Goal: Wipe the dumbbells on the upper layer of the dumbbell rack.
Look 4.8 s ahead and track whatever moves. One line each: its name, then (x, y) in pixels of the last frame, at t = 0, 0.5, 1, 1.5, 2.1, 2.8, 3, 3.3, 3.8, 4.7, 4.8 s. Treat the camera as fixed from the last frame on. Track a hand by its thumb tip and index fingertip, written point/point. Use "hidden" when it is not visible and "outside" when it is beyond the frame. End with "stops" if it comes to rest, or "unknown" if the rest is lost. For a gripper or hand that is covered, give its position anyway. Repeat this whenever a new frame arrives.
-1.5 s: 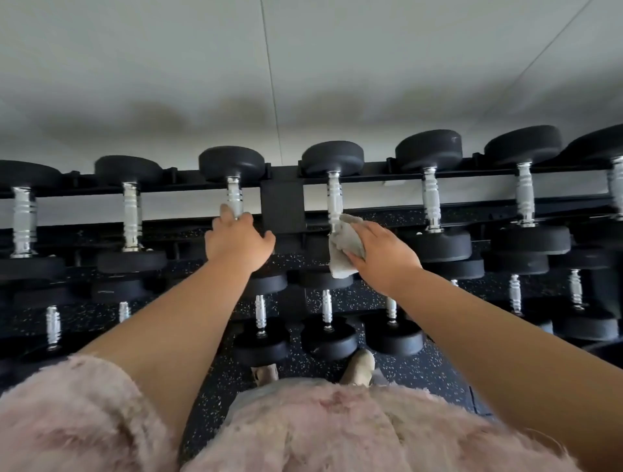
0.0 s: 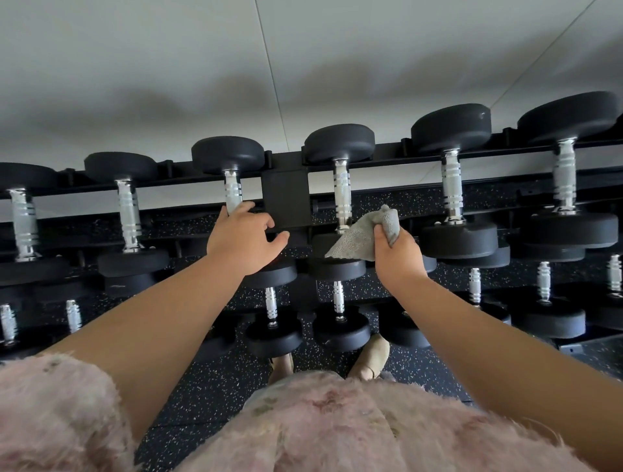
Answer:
gray cleaning cloth: (364, 235) (366, 234) (363, 232) (361, 224) (337, 209) (342, 179) (340, 200) (349, 209) (349, 204) (345, 136) (317, 142)
left hand: (286, 231)/(272, 229) (279, 221)/(260, 211) (279, 221)/(262, 227) (278, 224)/(261, 229) (276, 225)/(262, 228) (273, 225)/(260, 230) (269, 227)/(259, 231) (269, 227)/(260, 232) (269, 227)/(260, 232) (276, 230)/(263, 231) (277, 230)/(263, 230)
right hand: (380, 225)/(378, 234) (379, 228)/(381, 227) (375, 225)/(377, 232) (371, 213)/(376, 227) (338, 211)/(352, 213) (344, 169)/(350, 179) (340, 196)/(351, 202) (358, 206)/(362, 219) (371, 200)/(370, 205) (343, 140)/(352, 122) (324, 159)/(322, 126)

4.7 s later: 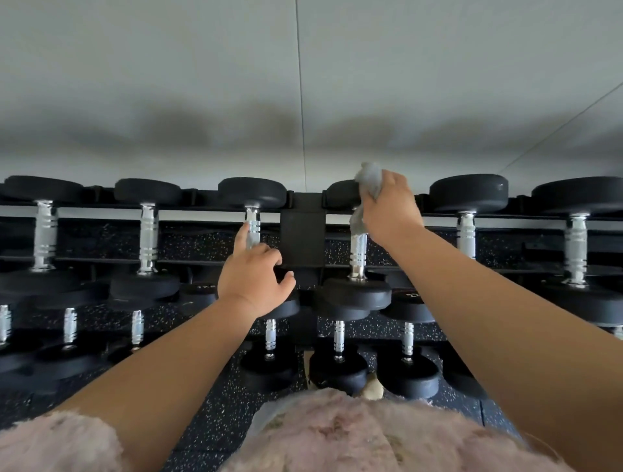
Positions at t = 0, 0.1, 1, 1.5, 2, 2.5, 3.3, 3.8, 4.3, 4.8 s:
gray cleaning cloth: (367, 189) (340, 192) (354, 182) (361, 193) (360, 193) (367, 229) (461, 273) (500, 290) (479, 293) (468, 296)
left hand: (290, 271)/(276, 269) (291, 271)/(277, 268) (292, 272)/(281, 270) (293, 274)/(280, 270) (294, 273)/(280, 269) (292, 271)/(279, 268) (354, 275)/(341, 264) (399, 279)/(379, 266) (415, 295)/(387, 284) (407, 286)/(383, 281)
right hand: (366, 193)/(375, 176) (345, 209)/(347, 178) (308, 195)/(325, 185) (360, 182)/(380, 167) (354, 186)/(364, 181) (378, 212)/(374, 227) (460, 283)/(473, 290) (509, 303)/(507, 288) (488, 288)/(483, 271) (467, 303)/(463, 291)

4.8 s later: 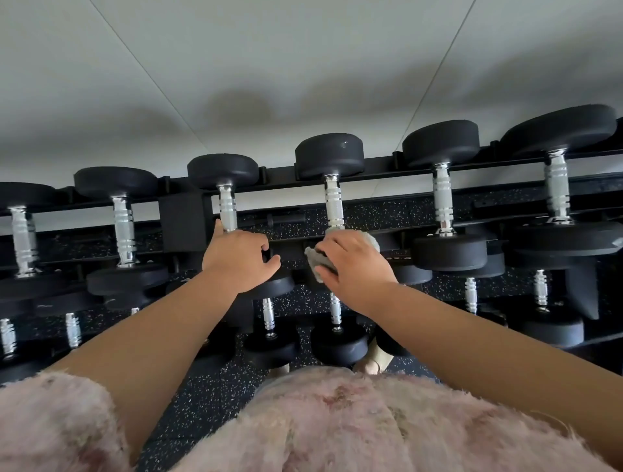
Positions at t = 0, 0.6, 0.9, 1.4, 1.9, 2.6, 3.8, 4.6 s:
gray cleaning cloth: (323, 257) (335, 262) (350, 263) (313, 262) (318, 257) (309, 259) (326, 228) (332, 223)
right hand: (319, 263)/(321, 253) (329, 285)/(327, 252) (340, 281)/(350, 232) (308, 268)/(310, 254) (325, 249)/(319, 249) (309, 244)/(316, 245) (331, 232)/(344, 211) (332, 218)/(344, 214)

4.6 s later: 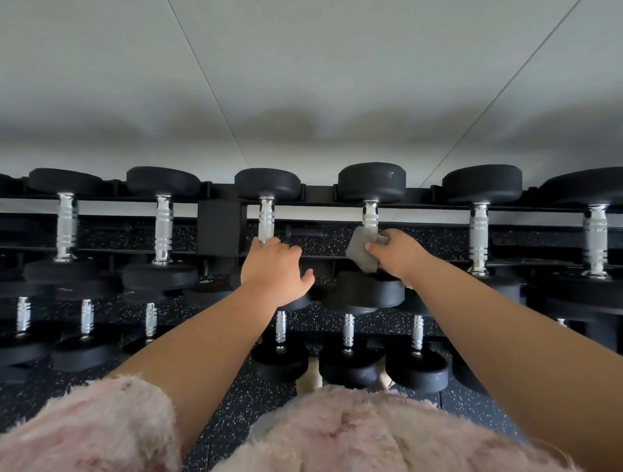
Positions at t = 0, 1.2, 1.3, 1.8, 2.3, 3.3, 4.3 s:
gray cleaning cloth: (364, 247) (369, 212) (368, 211) (371, 210) (376, 167) (398, 178) (378, 165)
left hand: (310, 269)/(291, 265) (308, 269)/(289, 266) (307, 269)/(288, 267) (307, 270)/(288, 269) (304, 266)/(290, 247) (302, 269)/(288, 265) (299, 269)/(286, 263)
right hand: (367, 243)/(376, 240) (372, 211)/(386, 210) (369, 204)/(387, 206) (376, 203)/(383, 204) (381, 180)/(390, 152) (413, 174)/(416, 162) (388, 158)/(384, 161)

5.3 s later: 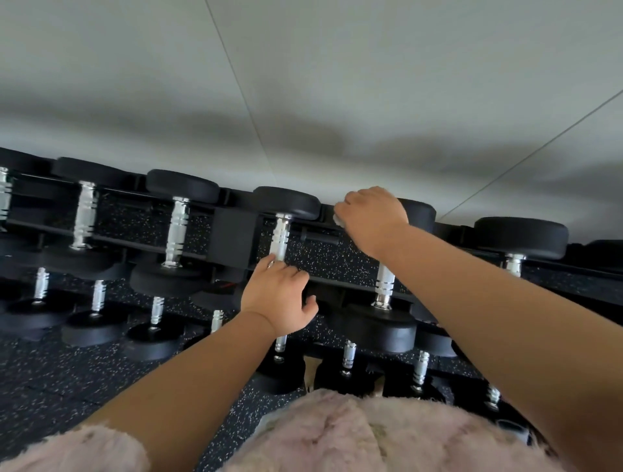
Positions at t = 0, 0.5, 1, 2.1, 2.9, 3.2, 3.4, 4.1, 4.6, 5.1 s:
gray cleaning cloth: (339, 216) (364, 202) (384, 198) (417, 245) (470, 335) (518, 344) (520, 353) (528, 348) (524, 350) (514, 364)
left hand: (312, 297)/(296, 294) (311, 300)/(297, 295) (314, 299)/(298, 295) (313, 299)/(298, 295) (367, 308)/(351, 295) (425, 337)/(412, 306) (432, 332)/(418, 306) (415, 302)/(400, 282) (417, 303)/(405, 299) (413, 300)/(401, 300)
right hand: (351, 227)/(346, 220) (360, 185)/(379, 189) (393, 182)/(393, 184) (426, 241)/(426, 244) (487, 329)/(484, 339) (537, 344)/(542, 347) (544, 351)/(540, 332) (549, 337)/(534, 342) (535, 341)/(524, 339) (523, 364)/(512, 336)

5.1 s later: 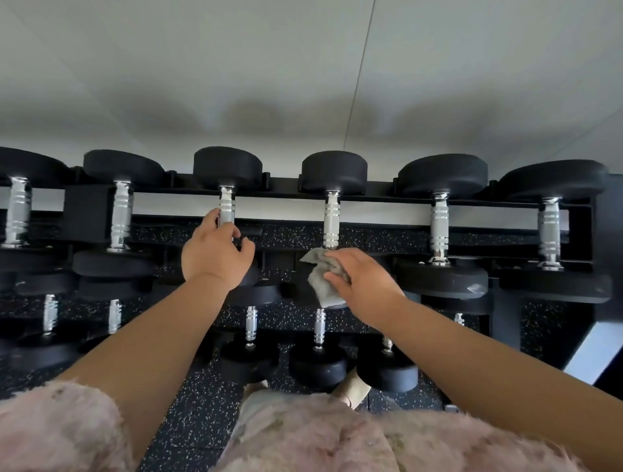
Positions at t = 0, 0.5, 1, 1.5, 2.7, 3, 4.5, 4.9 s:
gray cleaning cloth: (325, 277) (314, 276) (283, 282) (323, 263) (353, 260) (342, 252) (324, 232) (322, 236)
right hand: (328, 274)/(326, 255) (315, 280)/(315, 256) (284, 279)/(284, 266) (327, 258)/(331, 254) (350, 263)/(363, 276) (352, 254)/(362, 253) (320, 230)/(336, 236) (319, 240)/(326, 242)

